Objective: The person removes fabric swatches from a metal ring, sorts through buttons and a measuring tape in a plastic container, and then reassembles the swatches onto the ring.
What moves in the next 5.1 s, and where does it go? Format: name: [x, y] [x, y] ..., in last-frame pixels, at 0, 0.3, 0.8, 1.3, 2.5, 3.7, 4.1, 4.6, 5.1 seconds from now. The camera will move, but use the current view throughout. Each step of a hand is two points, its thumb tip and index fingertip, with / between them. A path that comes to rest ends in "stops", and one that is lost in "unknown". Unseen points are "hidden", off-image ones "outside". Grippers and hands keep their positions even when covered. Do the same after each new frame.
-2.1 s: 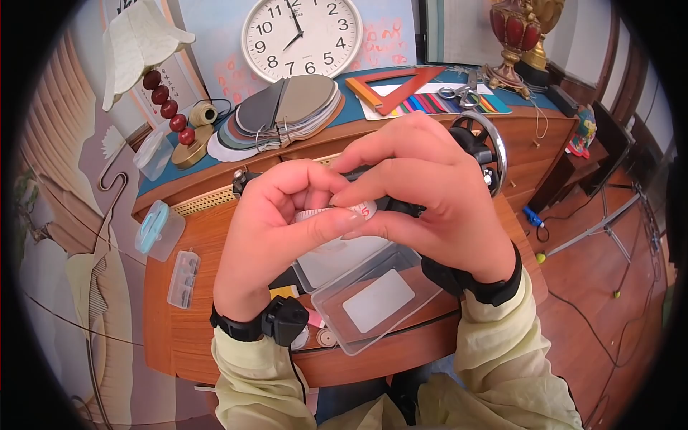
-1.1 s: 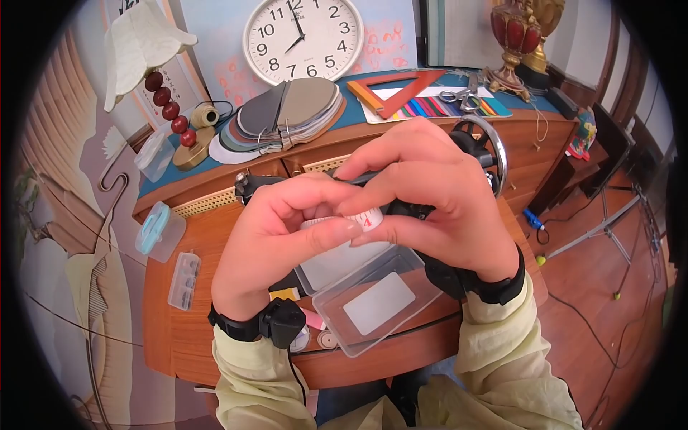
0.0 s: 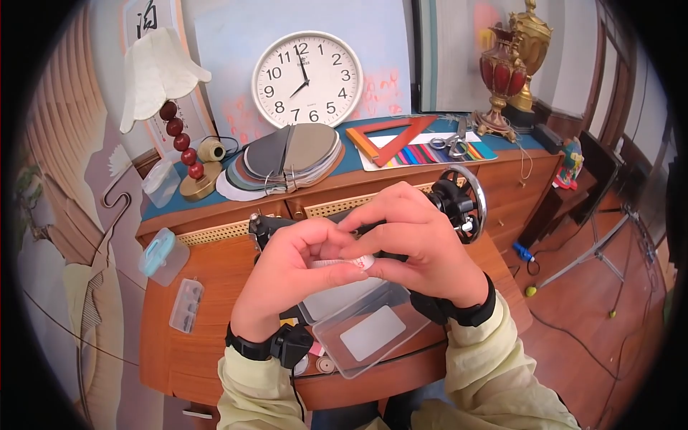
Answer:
small rolled white measuring tape: [363, 261] [364, 258] [357, 262] [369, 261] [363, 278] [354, 360] hidden hidden hidden
larger rolled white measuring tape: [325, 364] [325, 364] [325, 364] [325, 364] [325, 364] [325, 364] [325, 364] [325, 365] [326, 331]
left hand: [357, 268]/[362, 243] [356, 267]/[362, 245] [353, 266]/[359, 243] [359, 264]/[363, 247] [358, 280]/[356, 265] [336, 357]/[335, 350] [291, 346]/[284, 341] [329, 379]/[328, 363] [333, 348]/[329, 330]
right hand: [364, 267]/[356, 254] [359, 270]/[355, 252] [361, 264]/[351, 246] [361, 272]/[356, 250] [358, 286]/[349, 269] [344, 379]/[333, 367] [383, 321]/[376, 315] [385, 319]/[380, 320] [354, 336]/[352, 314]

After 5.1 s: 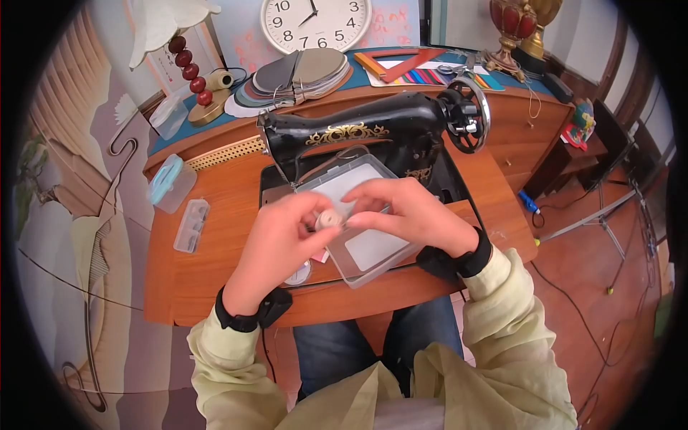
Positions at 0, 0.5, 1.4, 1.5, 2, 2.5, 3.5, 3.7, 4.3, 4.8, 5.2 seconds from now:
larger rolled white measuring tape: [329, 220] [352, 146] [333, 143] [318, 140] [333, 143] [352, 152] [349, 144] [352, 149] [349, 134] [353, 147] [354, 148]
left hand: [335, 235]/[332, 214] [353, 155]/[346, 133] [317, 138]/[321, 123] [308, 136]/[314, 121] [322, 141]/[326, 124] [335, 142]/[330, 118] [334, 134]/[329, 100] [339, 136]/[333, 100] [341, 145]/[337, 109] [337, 151]/[336, 124] [337, 149]/[338, 124]
right hand: [358, 219]/[356, 199] [354, 145]/[351, 121] [371, 135]/[370, 128] [388, 129]/[391, 125] [373, 129]/[371, 125] [357, 147]/[334, 115] [364, 145]/[346, 120] [361, 149]/[341, 125] [356, 141]/[346, 117] [360, 150]/[347, 129] [356, 153]/[347, 133]

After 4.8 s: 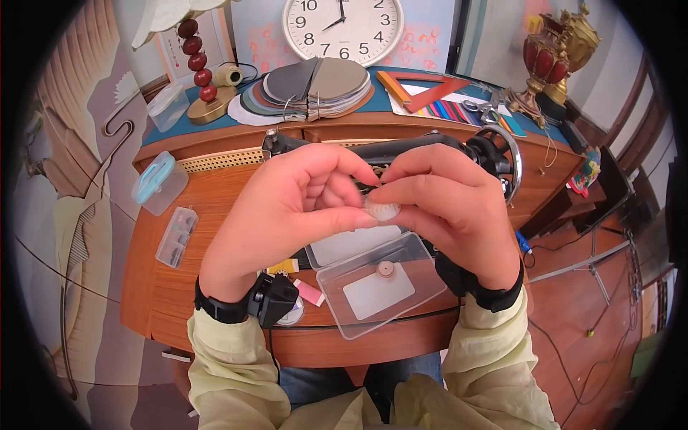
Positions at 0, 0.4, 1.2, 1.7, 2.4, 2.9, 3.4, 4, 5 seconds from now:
larger rolled white measuring tape: [382, 209] [385, 213] [403, 237] [406, 226] [406, 228] [407, 233] [404, 214] [403, 262] [410, 265]
left hand: [366, 218]/[368, 179] [369, 220]/[372, 181] [394, 237]/[405, 210] [379, 231]/[397, 209] [393, 229]/[402, 215] [397, 232]/[402, 216] [372, 230]/[373, 214] [338, 232]/[335, 213] [326, 238]/[323, 218]
right hand: [391, 216]/[384, 193] [388, 223]/[385, 202] [389, 240]/[385, 216] [387, 244]/[393, 210] [395, 256]/[398, 212] [396, 236]/[394, 210] [402, 228]/[399, 205] [410, 280]/[409, 272] [413, 276]/[413, 274]

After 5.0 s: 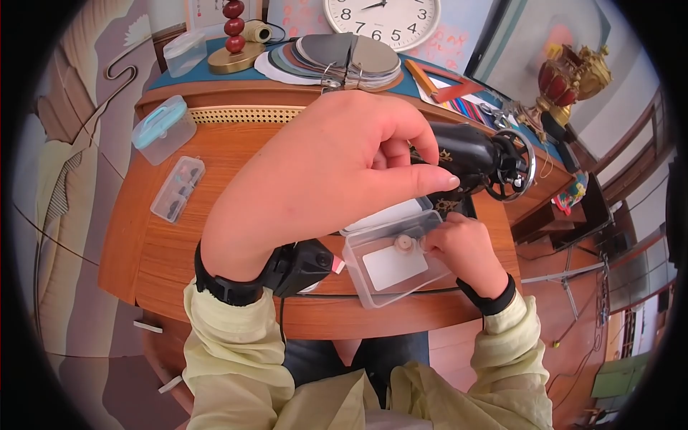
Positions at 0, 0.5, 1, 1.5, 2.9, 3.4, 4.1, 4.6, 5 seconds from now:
yellow thread spool: hidden [301, 229] [301, 229] [301, 229] [326, 212] [442, 268] stops
metal bobbin: hidden hidden [300, 239] [300, 239] [300, 239] [298, 235] [296, 230] [387, 250] [393, 278]
left hand: [434, 184]/[422, 167] [411, 164]/[408, 148] [324, 111]/[335, 95] [347, 177]/[354, 145] [298, 215]/[302, 203] [374, 233]/[373, 222] [304, 244]/[308, 230] [396, 261]/[404, 243] [332, 229]/[330, 215]
right hand: [433, 250]/[435, 248] [353, 273]/[347, 262] [327, 268]/[321, 256] [323, 267]/[324, 257] [452, 221]/[445, 209] [454, 210]/[446, 207] [448, 213]/[441, 209] stops

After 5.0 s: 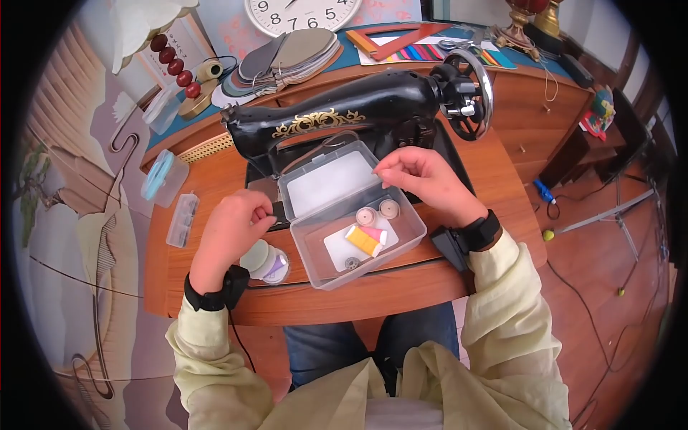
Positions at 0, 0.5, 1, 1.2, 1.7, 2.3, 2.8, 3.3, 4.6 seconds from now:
flat black sewing tool: [278, 211] [284, 214] [256, 214] [305, 221] [329, 235] stops
white thread spool: [243, 229] [243, 229] [243, 229] [244, 228] [245, 224] [297, 215] [357, 234] stops
round green needle case: [255, 255] [255, 255] [255, 255] [255, 255] [255, 255] [255, 255] [255, 255] [260, 254] [367, 188]
round translucent white lid: [263, 261] [263, 261] [263, 261] [263, 261] [263, 261] hidden hidden [269, 260] [385, 188]
left hand: [274, 223]/[269, 211] [276, 230]/[273, 219] [236, 230]/[233, 216] [281, 235]/[277, 222] [249, 232]/[238, 212] [293, 237]/[296, 197] [293, 240]/[293, 205] [258, 278]/[265, 241] [356, 209]/[345, 191]
right hand: [385, 176]/[379, 172] [384, 175]/[378, 172] [384, 174]/[378, 174] [384, 174]/[378, 174] [383, 179]/[376, 176] [382, 178]/[376, 176] [383, 178]/[378, 176] [383, 179]/[376, 177] [380, 203]/[374, 194]

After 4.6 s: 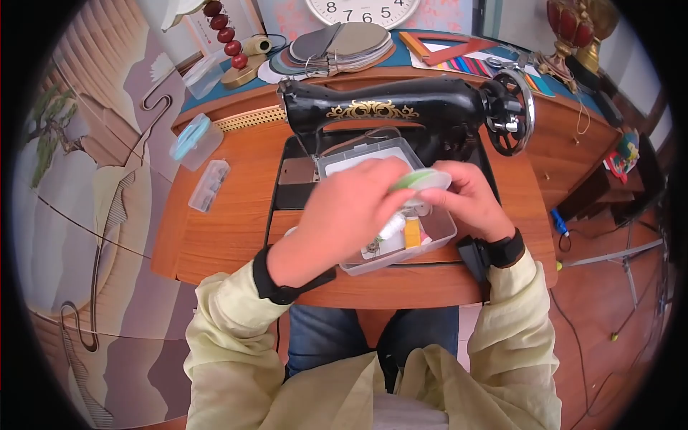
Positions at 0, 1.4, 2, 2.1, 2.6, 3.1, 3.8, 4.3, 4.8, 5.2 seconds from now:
round green needle case: [413, 181] [434, 157] [430, 159] [429, 159] [423, 161] [420, 162] [415, 164] [369, 155] [350, 163] [356, 195]
round translucent white lid: [429, 184] [435, 164] [434, 165] [434, 164] [432, 166] [433, 171] [434, 180] [429, 165] [401, 211] [358, 240]
round white plastic case: hidden [300, 243] [300, 243] [301, 244] [323, 289] [356, 216] [362, 248] stops
left hand: [403, 197]/[396, 179] [301, 248]/[298, 223] [301, 263]/[304, 229] [305, 269]/[304, 230] [317, 314]/[327, 281] [335, 241]/[343, 221] [414, 187]/[416, 157] [373, 168]/[382, 153] [355, 158]/[356, 158] [368, 187]/[370, 188]
right hand: [423, 196]/[418, 188] [432, 168]/[426, 158] stops

